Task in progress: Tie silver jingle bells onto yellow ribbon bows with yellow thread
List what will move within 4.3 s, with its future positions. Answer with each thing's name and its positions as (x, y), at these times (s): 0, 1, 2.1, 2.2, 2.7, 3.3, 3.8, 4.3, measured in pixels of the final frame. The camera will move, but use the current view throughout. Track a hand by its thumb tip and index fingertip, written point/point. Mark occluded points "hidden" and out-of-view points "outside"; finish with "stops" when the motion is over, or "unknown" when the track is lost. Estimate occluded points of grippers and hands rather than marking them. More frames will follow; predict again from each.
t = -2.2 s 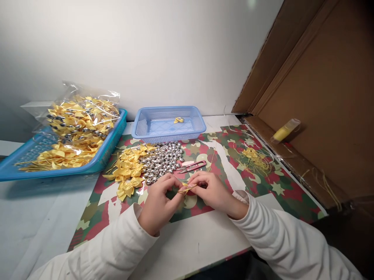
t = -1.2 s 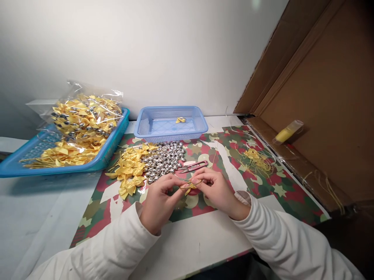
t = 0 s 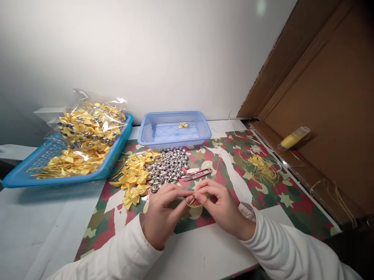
yellow thread with needle: (194, 205) (199, 202) (201, 202) (202, 199) (202, 203) (202, 203) (207, 197) (201, 208)
right hand: (195, 194)/(191, 202) (198, 191)/(191, 192) (198, 192)/(192, 196) (199, 192)/(192, 195) (196, 194)/(188, 193) (197, 194)/(190, 198) (198, 192)/(194, 199) (198, 192)/(193, 202)

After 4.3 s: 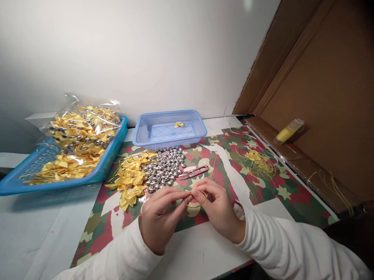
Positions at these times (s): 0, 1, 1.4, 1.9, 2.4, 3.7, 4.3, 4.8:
yellow ribbon bow with silver bell: (191, 195) (190, 195) (191, 194) (192, 197) (189, 206) (189, 196) stops
left hand: (189, 199)/(192, 196) (190, 200)/(191, 197) (189, 197)/(186, 197) (187, 195)/(186, 200) (182, 185)/(178, 193) (196, 199)/(187, 195) (196, 198)/(184, 196) (195, 198)/(190, 205)
right hand: (194, 189)/(190, 200) (195, 194)/(193, 201) (197, 192)/(199, 199) (200, 195)/(200, 201) (195, 202)/(199, 205) (196, 194)/(196, 201) stops

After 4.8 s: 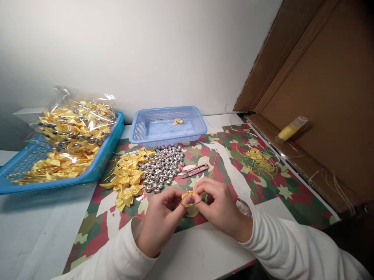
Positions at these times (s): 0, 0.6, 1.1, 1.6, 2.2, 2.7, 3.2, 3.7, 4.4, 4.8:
yellow ribbon bow with silver bell: (187, 198) (187, 200) (184, 196) (183, 191) (185, 192) (168, 177) (144, 163) (146, 178) (181, 182) (182, 185)
yellow thread with needle: (195, 203) (195, 195) (196, 181) (263, 156) hidden hidden hidden hidden (188, 192) (189, 193)
left hand: (194, 199)/(189, 205) (193, 201)/(184, 213) (189, 196)/(176, 205) (181, 192)/(176, 200) (183, 192)/(176, 203) (167, 175)/(162, 183) (142, 166)/(137, 169) (141, 176)/(142, 179) (181, 184)/(174, 193) (182, 187)/(178, 195)
right hand: (195, 196)/(195, 202) (194, 197)/(189, 200) (209, 185)/(210, 194) (344, 108)/(340, 134) unknown

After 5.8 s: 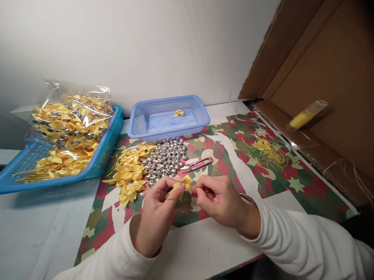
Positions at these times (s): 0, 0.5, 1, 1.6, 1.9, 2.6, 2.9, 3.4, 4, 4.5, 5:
yellow ribbon bow with silver bell: (186, 184) (187, 188) (187, 186) (186, 187) (187, 188) (187, 189) (186, 189) (187, 189) (188, 190) (189, 192) (189, 193)
right hand: (200, 191)/(205, 200) (201, 190)/(201, 200) (197, 186)/(193, 192) stops

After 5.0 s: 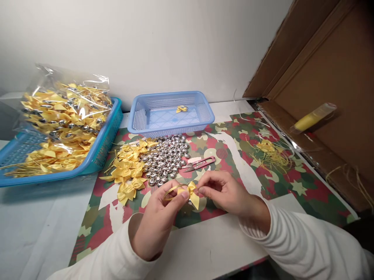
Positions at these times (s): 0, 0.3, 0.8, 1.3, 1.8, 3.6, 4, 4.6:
yellow ribbon bow with silver bell: (192, 194) (191, 193) (189, 190) (186, 181) (184, 175) (174, 167) (177, 168) (178, 172)
yellow thread with needle: (197, 188) (197, 189) (196, 184) (196, 174) (184, 190) hidden (282, 184) (189, 178)
left hand: (189, 189)/(179, 200) (190, 189)/(179, 204) (188, 186)/(178, 198) (188, 181)/(181, 192) (180, 180)/(178, 189) (169, 167)/(167, 178) (175, 169)/(170, 179) (175, 170)/(175, 174)
right hand: (198, 190)/(197, 194) (198, 190)/(197, 195) (197, 190)/(197, 196) (199, 188)/(194, 180) (197, 193)/(184, 192) unknown

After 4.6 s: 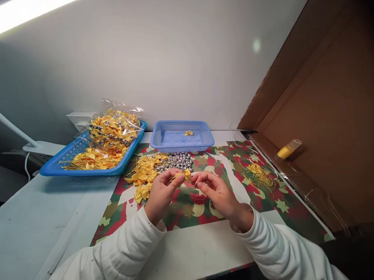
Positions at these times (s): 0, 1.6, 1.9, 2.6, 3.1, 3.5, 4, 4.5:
yellow ribbon bow with silver bell: (187, 176) (188, 181) (191, 184) (195, 189) stops
yellow thread with needle: (195, 180) hidden hidden (202, 194) (203, 197) stops
left hand: (185, 174)/(183, 179) (189, 180)/(182, 188) (191, 184)/(184, 188) (198, 193)/(195, 189) (197, 193)/(193, 191) (200, 195)/(195, 191) (200, 193)/(194, 192) (197, 193)/(192, 192)

